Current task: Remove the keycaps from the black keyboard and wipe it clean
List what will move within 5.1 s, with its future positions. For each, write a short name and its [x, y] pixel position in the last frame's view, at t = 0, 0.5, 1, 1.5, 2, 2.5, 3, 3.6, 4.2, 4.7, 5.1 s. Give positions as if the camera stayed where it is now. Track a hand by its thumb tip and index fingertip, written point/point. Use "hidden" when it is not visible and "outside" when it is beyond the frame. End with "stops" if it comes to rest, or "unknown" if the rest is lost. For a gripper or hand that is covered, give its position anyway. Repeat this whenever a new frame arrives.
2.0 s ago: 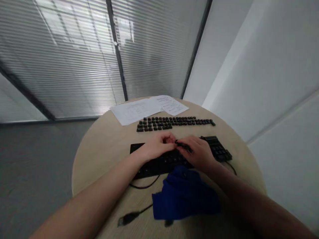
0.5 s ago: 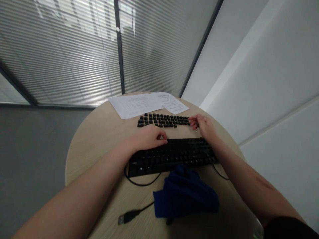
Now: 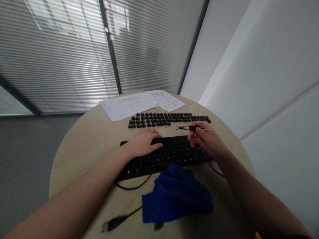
wire keycap puller with black handle: [192, 128] [185, 142] [192, 137] [194, 134] [192, 137] [194, 133] [192, 136] [190, 137] [200, 137] stops
left hand: [162, 145]/[161, 139] [161, 147]/[163, 140] [156, 146]/[159, 140] stops
right hand: [194, 128]/[191, 126] [185, 134]/[183, 142] [192, 128]/[190, 135] [196, 126]/[192, 133] [189, 134]/[189, 139] [193, 126]/[193, 132] [191, 131]/[190, 136] [186, 135]/[187, 139] [201, 151]/[190, 152] [197, 153]/[192, 156] [198, 149]/[193, 152]

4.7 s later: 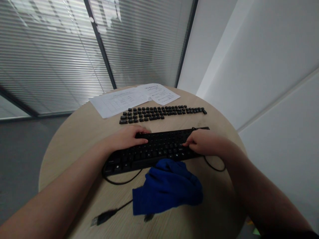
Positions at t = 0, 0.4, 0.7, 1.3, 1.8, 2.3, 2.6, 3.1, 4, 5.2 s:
wire keycap puller with black handle: [194, 129] [194, 129] [194, 129] [190, 133] [198, 120] [175, 132] [178, 133] [177, 136] [175, 139] [174, 139]
right hand: [190, 146]/[185, 149] [191, 142]/[187, 145] [187, 145]/[185, 146] [184, 142]/[187, 140] [196, 113]/[189, 123] [174, 132]/[173, 130] [179, 124]/[177, 133] [173, 132]/[176, 139] [170, 137]/[172, 143] [165, 146]/[167, 147]

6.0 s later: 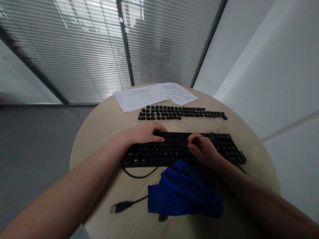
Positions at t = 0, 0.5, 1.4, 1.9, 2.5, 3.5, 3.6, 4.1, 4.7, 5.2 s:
wire keycap puller with black handle: [195, 141] [195, 143] [195, 138] [188, 142] hidden hidden hidden [215, 128] [202, 134] [198, 139]
black keycap: hidden [178, 136] [171, 130] [178, 133] [186, 120] [181, 117] stops
left hand: [163, 140]/[166, 134] [171, 134]/[170, 133] [172, 131]/[166, 134] [177, 137]/[173, 139] [164, 132]/[163, 131] [161, 134]/[164, 127] [161, 133]/[164, 127] [160, 134]/[162, 130] [160, 134]/[159, 134] [160, 134]/[160, 134]
right hand: [189, 140]/[191, 143] [187, 144]/[187, 145] [189, 138]/[187, 142] [179, 142]/[176, 135] [187, 122]/[186, 119] [185, 117]/[183, 115] [190, 113]/[188, 112] [217, 119]/[209, 125] [198, 133]/[197, 136] [194, 133]/[195, 139]

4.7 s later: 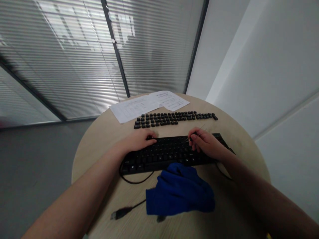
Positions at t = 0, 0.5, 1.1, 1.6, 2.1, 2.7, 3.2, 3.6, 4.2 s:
wire keycap puller with black handle: [192, 137] [189, 142] [190, 140] [189, 142] [187, 142] [185, 140] [186, 139] [187, 139] [189, 140]
right hand: [188, 136]/[189, 139] [185, 137]/[188, 142] [184, 142]/[187, 146] [182, 145]/[185, 148] [180, 146]/[184, 149] [181, 138]/[182, 146] [181, 136]/[181, 145] [182, 137]/[185, 145] [184, 139]/[186, 146]

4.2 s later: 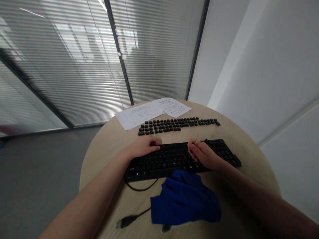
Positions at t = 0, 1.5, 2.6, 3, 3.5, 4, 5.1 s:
wire keycap puller with black handle: [193, 146] [194, 147] [175, 155] [185, 148] [182, 154] [198, 133] hidden
black keycap: hidden hidden [167, 147] [164, 142] [174, 151] [190, 132] [182, 128]
left hand: [159, 148]/[158, 149] [164, 145]/[163, 144] [164, 150]/[165, 150] [162, 144]/[160, 145] [172, 153]/[171, 152] [166, 141]/[160, 147] [161, 135]/[153, 142]
right hand: [188, 144]/[190, 152] [187, 149]/[188, 151] [175, 161]/[175, 161] [182, 149]/[181, 153] [180, 153]/[175, 151] [190, 134]/[189, 132] [184, 129]/[181, 127]

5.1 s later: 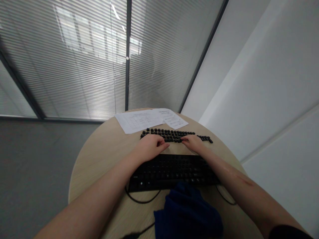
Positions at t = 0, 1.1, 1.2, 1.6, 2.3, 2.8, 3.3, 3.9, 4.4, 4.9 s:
wire keycap puller with black handle: hidden [202, 153] [202, 154] [196, 153] [194, 157] [193, 159] [192, 160] [192, 159] [192, 160] [197, 159]
black keycap: [181, 141] [190, 140] stops
left hand: [169, 144]/[160, 150] [169, 156]/[167, 153] [168, 158]/[168, 155] [165, 162]/[167, 155] [156, 165]/[162, 157] [163, 161]/[166, 158] [160, 164]/[165, 161] [157, 162]/[160, 159] [154, 160]/[157, 159] [165, 159]/[164, 156]
right hand: [183, 142]/[180, 139] [201, 154]/[196, 152] [201, 153]/[197, 153] [199, 148]/[194, 155] [198, 150]/[190, 159] [196, 152]/[188, 161] [195, 153]/[187, 161] [194, 153]/[187, 162] [193, 153]/[188, 162] [198, 151]/[194, 161]

